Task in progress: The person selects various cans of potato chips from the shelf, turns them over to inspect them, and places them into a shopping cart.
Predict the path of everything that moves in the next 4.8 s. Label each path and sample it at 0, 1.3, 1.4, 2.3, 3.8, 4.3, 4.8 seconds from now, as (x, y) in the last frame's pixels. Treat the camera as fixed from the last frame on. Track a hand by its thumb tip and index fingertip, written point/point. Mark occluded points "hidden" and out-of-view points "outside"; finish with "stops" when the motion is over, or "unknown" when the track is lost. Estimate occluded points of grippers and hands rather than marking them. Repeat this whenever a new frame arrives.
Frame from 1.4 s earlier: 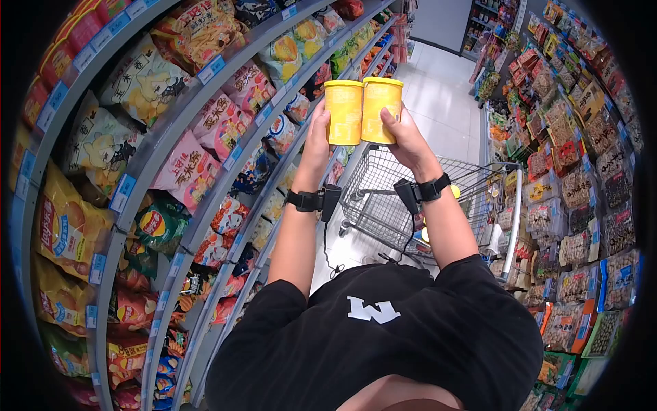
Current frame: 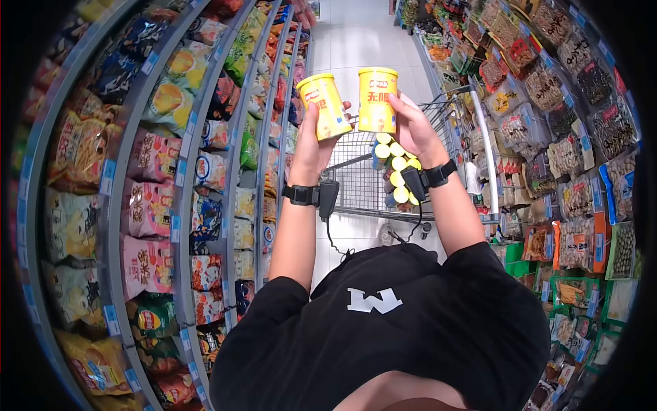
yellow chip can: (324, 106) (361, 119) (362, 129) (379, 176) (376, 175) (376, 175) hidden
yellow chip can: (377, 100) (384, 105) (380, 118) (385, 169) (382, 167) (382, 167) hidden
left hand: (308, 102)/(333, 95) (362, 123)/(359, 102) (364, 130)/(364, 113) (372, 172)/(376, 163) (306, 190)/(304, 192) (338, 353)/(336, 353) (358, 341)/(357, 344)
right hand: (393, 92)/(375, 87) (378, 108)/(386, 86) (372, 122)/(378, 101) (380, 170)/(384, 155) (374, 211)/(373, 199) (380, 216)/(379, 207) (378, 213)/(382, 204)

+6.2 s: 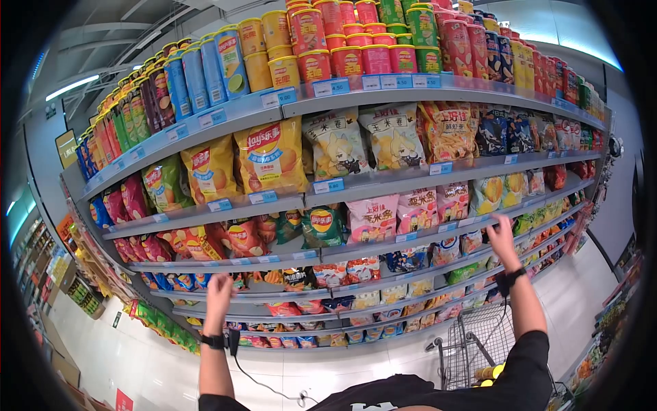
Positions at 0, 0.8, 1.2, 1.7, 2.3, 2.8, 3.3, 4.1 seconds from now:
red chip can: (309, 32) (309, 32) (307, 31) (304, 30) (304, 25) (305, 24) (304, 18) outside
red chip can: (315, 69) (315, 69) (315, 69) (313, 69) (310, 68) (312, 66) (310, 62) (311, 37)
left hand: (231, 281)/(229, 276) (310, 52)/(298, 43) (319, 58)/(300, 43) (314, 49)/(291, 35) (313, 41)/(292, 45) (316, 41)/(293, 47) (317, 35)/(291, 40) (310, 12)/(284, 17)
right hand: (489, 228)/(493, 217) (324, 47)/(332, 33) (319, 58)/(327, 33) (315, 60)/(326, 29) (312, 62)/(330, 21) (313, 62)/(332, 22) (312, 55)/(330, 21) (305, 37)/(329, 9)

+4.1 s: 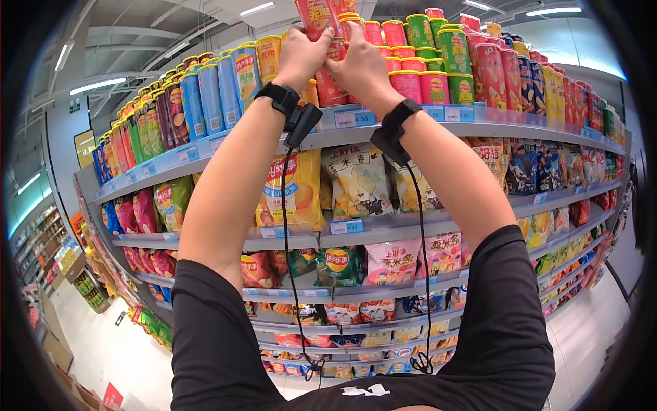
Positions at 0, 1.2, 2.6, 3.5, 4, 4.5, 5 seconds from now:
red chip can: (318, 16) (399, 160) (480, 283) (461, 325) (461, 330) (456, 330) (465, 330)
red chip can: (334, 59) (407, 245) (526, 290) (491, 325) (490, 321) (488, 324) (497, 325)
left hand: (331, 30)/(303, 35) (407, 199)/(390, 177) (489, 307)/(470, 272) (470, 337)/(445, 300) (452, 328)/(448, 308) (460, 327)/(450, 306) (464, 325)/(456, 305)
right hand: (326, 59)/(353, 27) (407, 242)/(436, 200) (547, 283)/(534, 259) (510, 319)/(502, 292) (500, 329)/(489, 304) (514, 323)/(495, 300) (518, 321)/(500, 304)

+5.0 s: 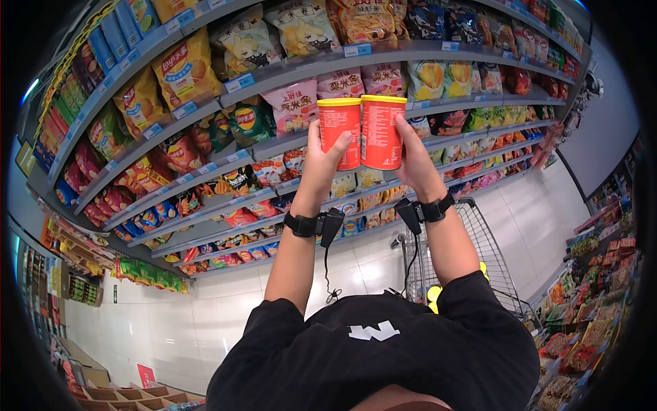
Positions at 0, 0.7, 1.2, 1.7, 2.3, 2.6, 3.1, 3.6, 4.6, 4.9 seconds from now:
red chip can: (340, 134) (357, 135) (382, 141) (383, 137) (417, 149) (420, 155) (415, 158) (424, 172) (435, 185) (457, 204)
red chip can: (382, 133) (400, 140) (421, 149) (415, 151) (443, 174) (449, 181) (451, 177) (449, 188) (455, 205) (478, 232)
left hand: (337, 128)/(334, 117) (352, 127)/(349, 118) (371, 130)/(377, 122) (378, 127)/(383, 120) (416, 143)/(424, 137) (416, 159)/(427, 138) (415, 179)/(425, 140) (424, 148)/(435, 164) (437, 164)/(446, 180) (459, 196)/(458, 193)
right hand: (396, 122)/(379, 111) (414, 130)/(399, 114) (435, 135)/(414, 126) (424, 137)/(416, 129) (456, 166)/(461, 157) (436, 176)/(467, 164) (432, 178)/(471, 158) (466, 172)/(459, 171) (472, 193)/(456, 190) (487, 227)/(486, 225)

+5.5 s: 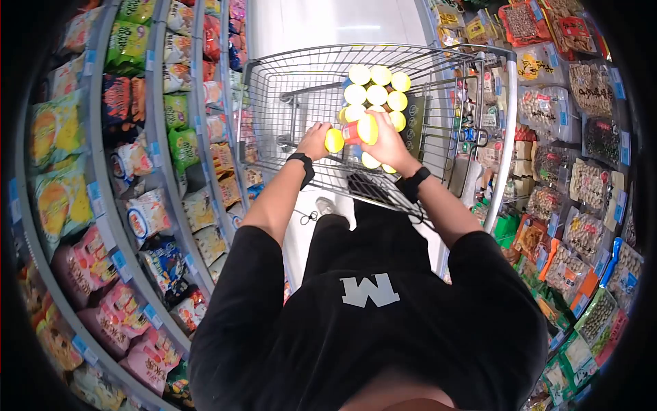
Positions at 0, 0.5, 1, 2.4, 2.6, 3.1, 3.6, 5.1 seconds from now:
red chip can: (360, 130) (351, 137) (348, 135) (339, 146) hidden hidden hidden hidden
left hand: (329, 146)/(330, 128) (337, 144)/(341, 128) (337, 141)/(339, 125) (247, 167)/(245, 164) (253, 255)/(253, 254) (342, 289)/(342, 287) (341, 289)/(347, 287) (328, 295)/(333, 291)
right hand: (362, 141)/(368, 110) (354, 145)/(348, 127) (353, 142)/(343, 125) (344, 159)/(338, 139) (305, 177)/(294, 158) (317, 188)/(317, 175) (308, 175)/(305, 169) (323, 125)/(303, 103)

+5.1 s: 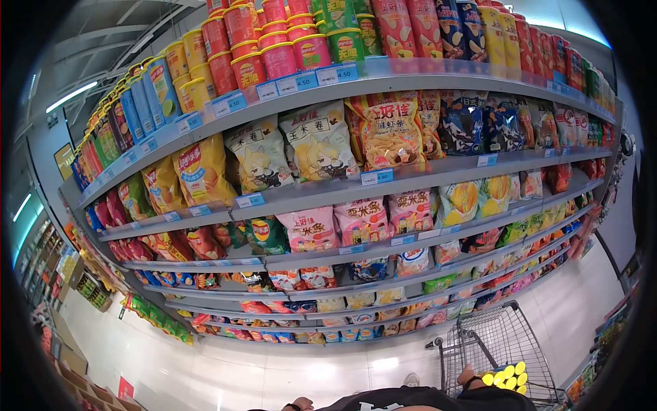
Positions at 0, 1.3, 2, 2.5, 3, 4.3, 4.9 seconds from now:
green chip can: (340, 13) (340, 13) (336, 8) (335, 1) outside (376, 148) (410, 252)
green chip can: (346, 47) (346, 47) (349, 43) (350, 42) (348, 27) (379, 223) (406, 305)
left hand: (301, 390)/(304, 395) (302, 109)/(298, 96) (347, 37)/(328, 25) (346, 31)/(329, 18) (343, 6)/outside (380, 199)/(361, 175) (412, 293)/(396, 266)
right hand: (459, 380)/(471, 364) (408, 52)/(403, 50) (344, 30)/(361, 29) (345, 25)/(361, 22) (346, 8)/(361, 7) (387, 205)/(394, 177) (417, 272)/(413, 250)

